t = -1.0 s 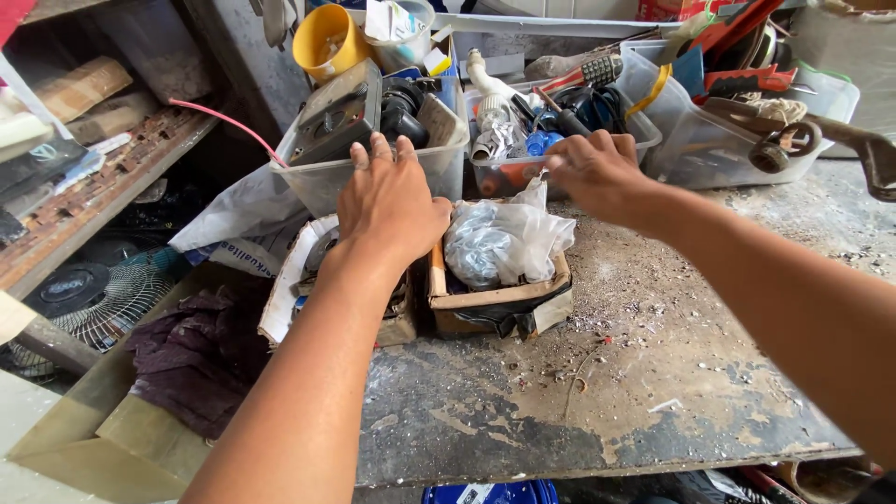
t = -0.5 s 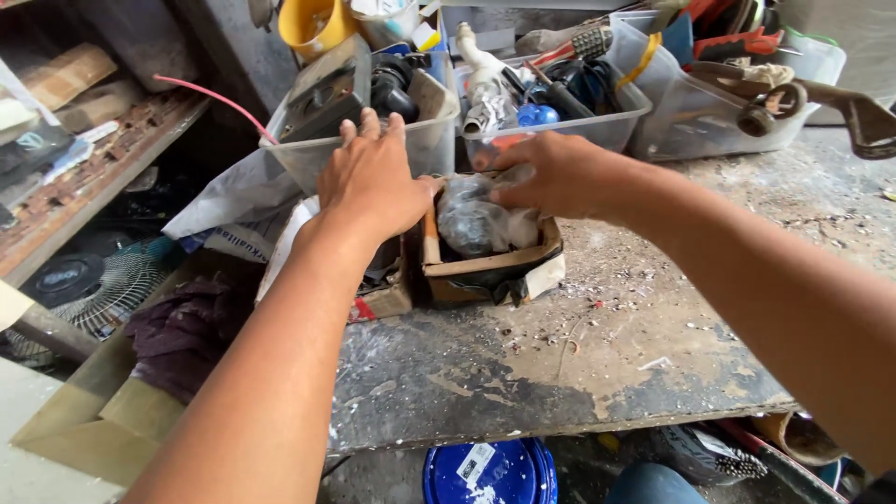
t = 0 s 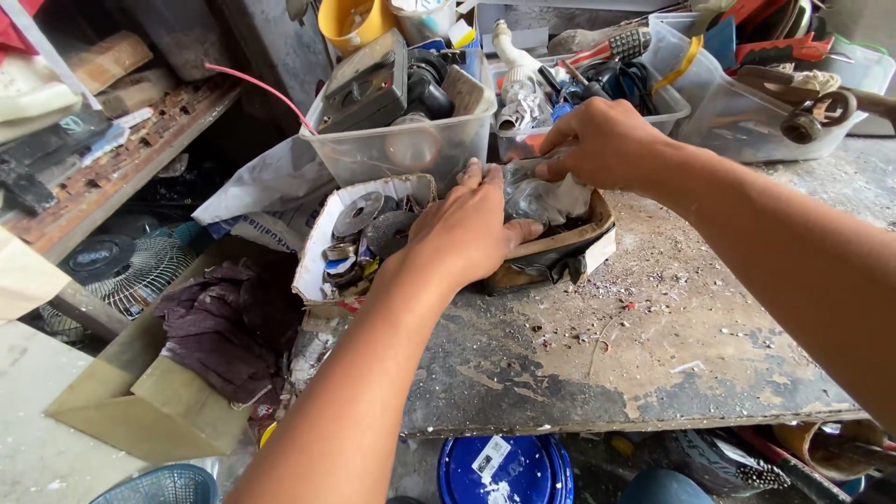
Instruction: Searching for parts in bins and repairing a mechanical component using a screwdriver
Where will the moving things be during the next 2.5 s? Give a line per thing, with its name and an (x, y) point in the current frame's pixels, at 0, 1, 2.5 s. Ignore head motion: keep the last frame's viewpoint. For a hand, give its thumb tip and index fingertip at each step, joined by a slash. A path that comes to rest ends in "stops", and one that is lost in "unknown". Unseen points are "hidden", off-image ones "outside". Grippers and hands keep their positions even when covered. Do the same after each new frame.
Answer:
clear plastic bag of small metal parts: (543, 193) (524, 196) (523, 195)
torn white cardboard box of discs and parts: (367, 241) (367, 241) (389, 244)
left hand: (537, 222)/(496, 167) (404, 168)/(415, 173) (489, 190)/(429, 186)
right hand: (539, 176)/(545, 157) (538, 200)/(524, 164) (543, 197)/(525, 166)

